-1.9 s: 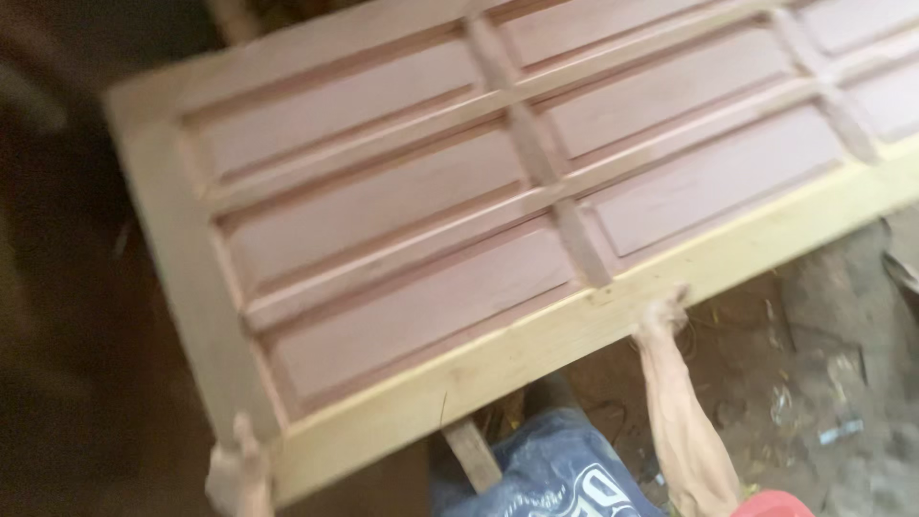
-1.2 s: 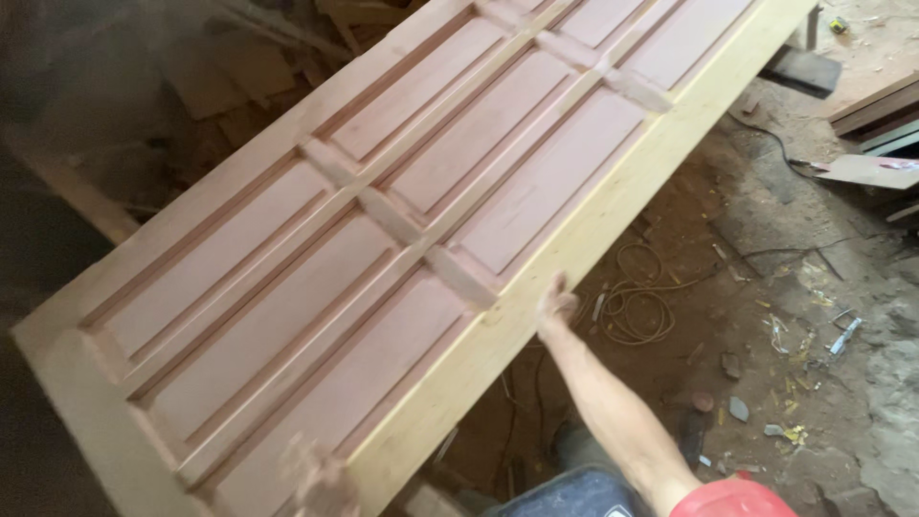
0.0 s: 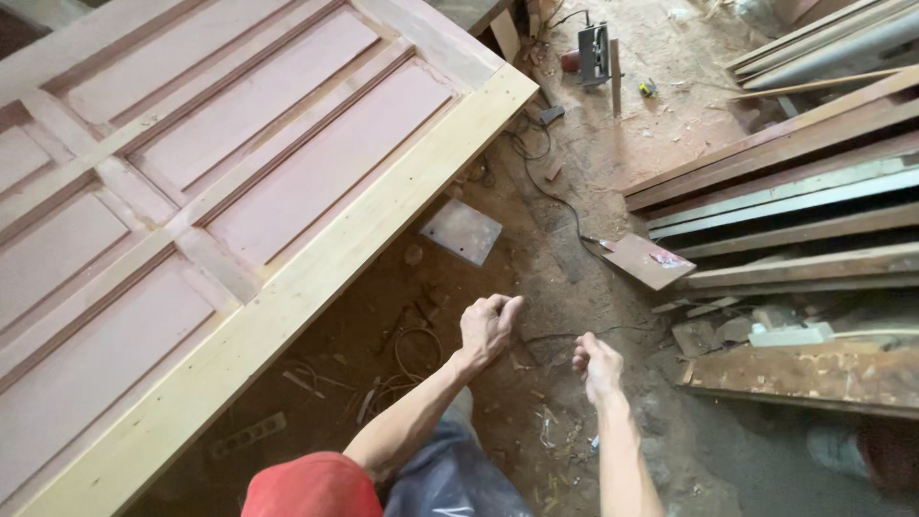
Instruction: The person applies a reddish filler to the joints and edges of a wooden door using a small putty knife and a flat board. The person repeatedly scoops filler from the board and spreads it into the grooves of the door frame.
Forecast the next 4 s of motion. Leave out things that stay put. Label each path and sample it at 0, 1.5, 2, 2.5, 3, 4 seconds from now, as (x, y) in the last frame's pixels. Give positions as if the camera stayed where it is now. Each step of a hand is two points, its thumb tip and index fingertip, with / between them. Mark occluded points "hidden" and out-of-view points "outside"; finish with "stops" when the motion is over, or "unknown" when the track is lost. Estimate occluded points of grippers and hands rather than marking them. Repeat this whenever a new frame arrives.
pink paneled wooden door: (158, 194) (158, 194) (158, 194) (158, 194) (158, 194) (108, 218)
left hand: (519, 301)/(512, 305) outside outside outside outside (344, 19)/(359, 34)
right hand: (587, 336)/(579, 343) outside outside outside outside outside

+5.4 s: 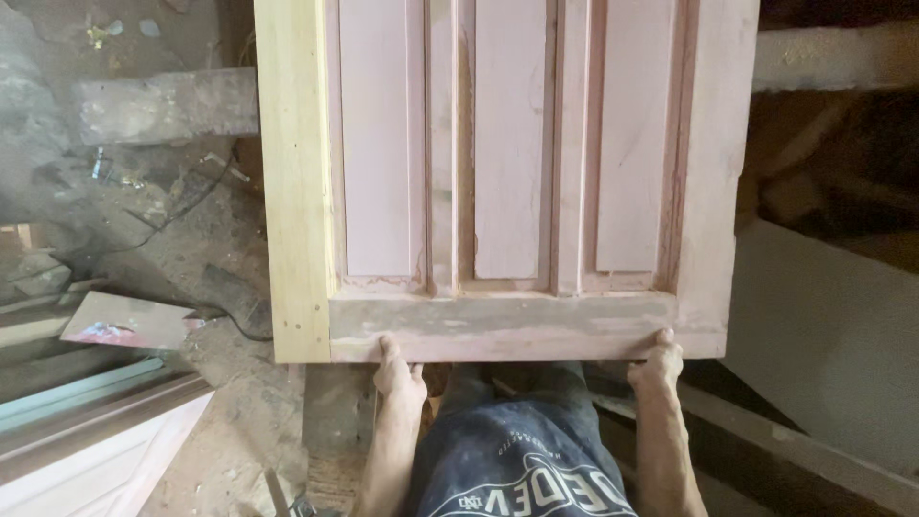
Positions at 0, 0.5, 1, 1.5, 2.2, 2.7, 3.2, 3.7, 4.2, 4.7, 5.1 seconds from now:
pink paneled wooden door: (505, 101) (509, 67) outside outside (546, 82) (539, 125) (509, 171) (488, 203) stops
left hand: (383, 336)/(391, 343) (371, 319)/(382, 328) (374, 317)/(391, 325) (377, 319)/(393, 332) (386, 315)/(406, 336) (319, 328)/(331, 334) (317, 329)/(331, 343) (360, 385)/(344, 378) (380, 513)/(374, 493) outside/(377, 501) outside/(367, 509)
right hand: (666, 327)/(655, 328) (654, 325)/(642, 326) (651, 324)/(640, 322) (655, 325)/(644, 323) (603, 322)/(594, 320) (568, 323)/(563, 322) (562, 325)/(561, 324) (548, 407)/(545, 422) outside outside outside

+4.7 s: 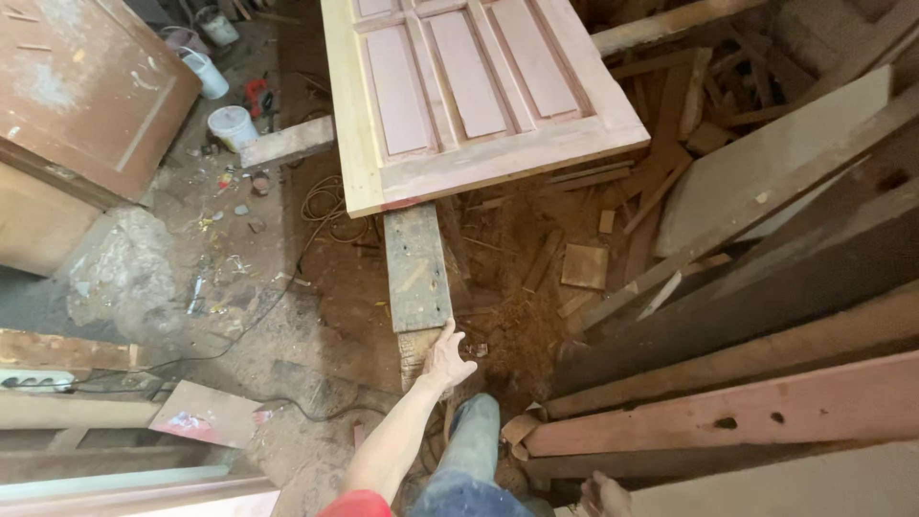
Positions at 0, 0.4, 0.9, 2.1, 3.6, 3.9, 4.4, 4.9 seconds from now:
left hand: (471, 364)/(460, 333) (472, 364)/(452, 321) (475, 368)/(466, 344) (522, 366)/(518, 370) (508, 407)/(501, 422) (542, 398)/(534, 416) (509, 314)/(503, 337) (571, 160)/(560, 181)
right hand: (593, 464)/(586, 473) (561, 451)/(556, 457) (558, 477)/(557, 482) (541, 365)/(541, 360) (521, 444)/(518, 450) (570, 456)/(560, 466) (596, 384)/(598, 383) (609, 212)/(606, 217)

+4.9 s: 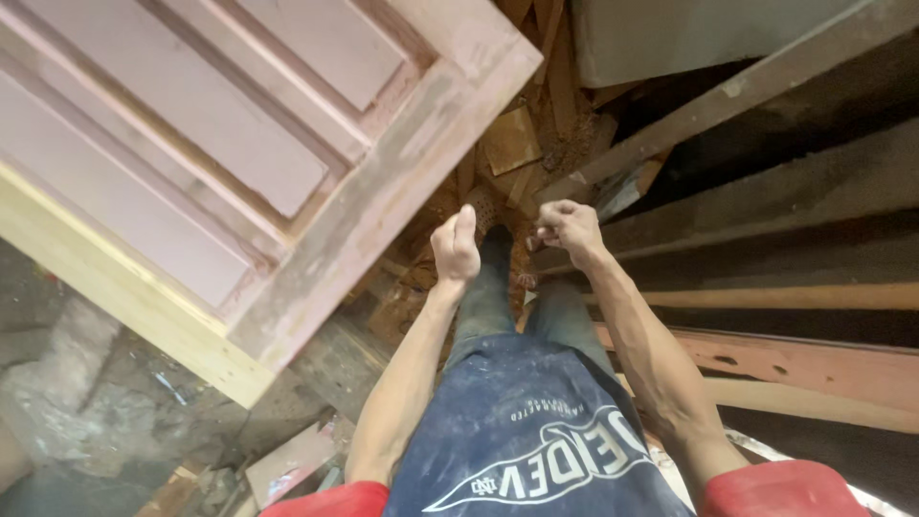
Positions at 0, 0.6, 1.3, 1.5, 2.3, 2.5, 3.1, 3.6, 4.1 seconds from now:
thin wooden strip: (459, 21) (459, 21) (459, 21) (459, 21) (459, 21) (460, 26) outside outside outside
left hand: (465, 212)/(467, 238) (494, 55)/(486, 85) outside outside outside outside outside outside outside
right hand: (545, 211)/(542, 214) (568, 93)/(568, 95) (539, 37)/(534, 41) (530, 31)/(541, 35) outside outside outside outside outside

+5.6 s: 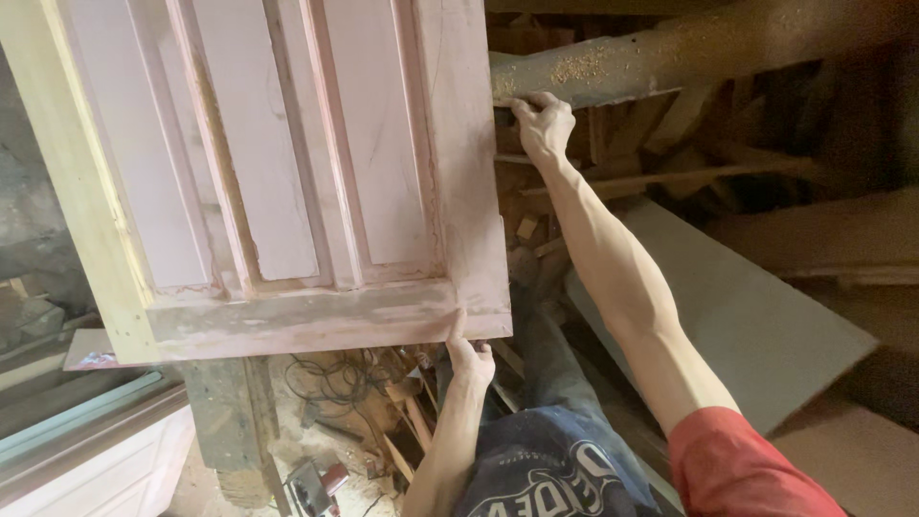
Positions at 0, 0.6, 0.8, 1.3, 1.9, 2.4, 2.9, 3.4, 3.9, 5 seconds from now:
pink paneled wooden door: (258, 129) (290, 151) stops
left hand: (461, 313)/(461, 311) (407, 333)/(418, 339) (386, 333)/(407, 337) (321, 392)/(350, 386) outside outside (206, 509)/(215, 505) (95, 470)/(120, 469) (106, 489)/(137, 481) (165, 381)/(174, 380)
right hand: (519, 100)/(527, 93) (551, 237)/(553, 231) (533, 242)/(534, 232) (305, 307)/(308, 293) (189, 425)/(195, 415) (182, 426)/(185, 423) (170, 430)/(179, 424) (170, 432)/(183, 422) (158, 413)/(174, 407) (192, 339)/(189, 331)

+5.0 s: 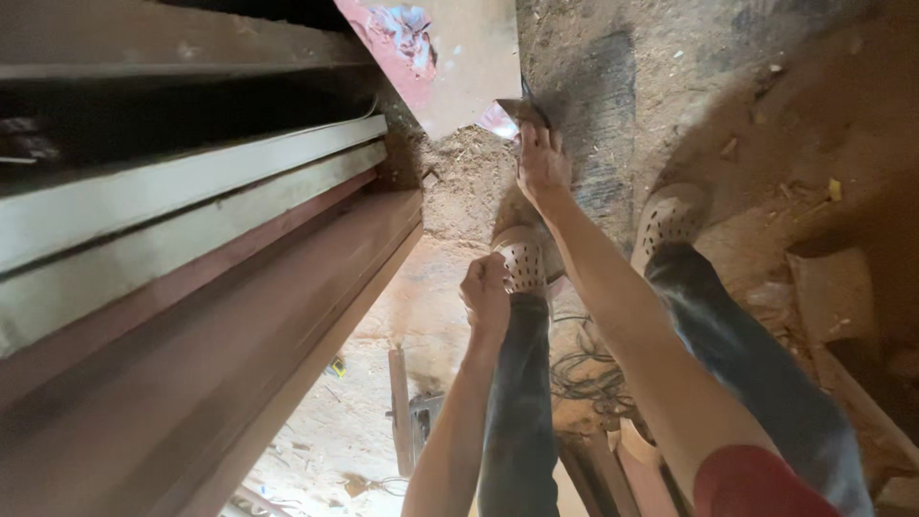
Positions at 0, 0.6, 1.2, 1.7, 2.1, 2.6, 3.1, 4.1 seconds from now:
flat board with reddish filler: (438, 57) (420, 55) hidden hidden hidden hidden outside hidden
small putty knife: (501, 124) (524, 13) outside hidden outside hidden hidden hidden
left hand: (497, 260)/(504, 264) (510, 261)/(518, 272) outside/(682, 495) unknown
right hand: (521, 158)/(528, 137) (491, 68)/(505, 59) outside unknown

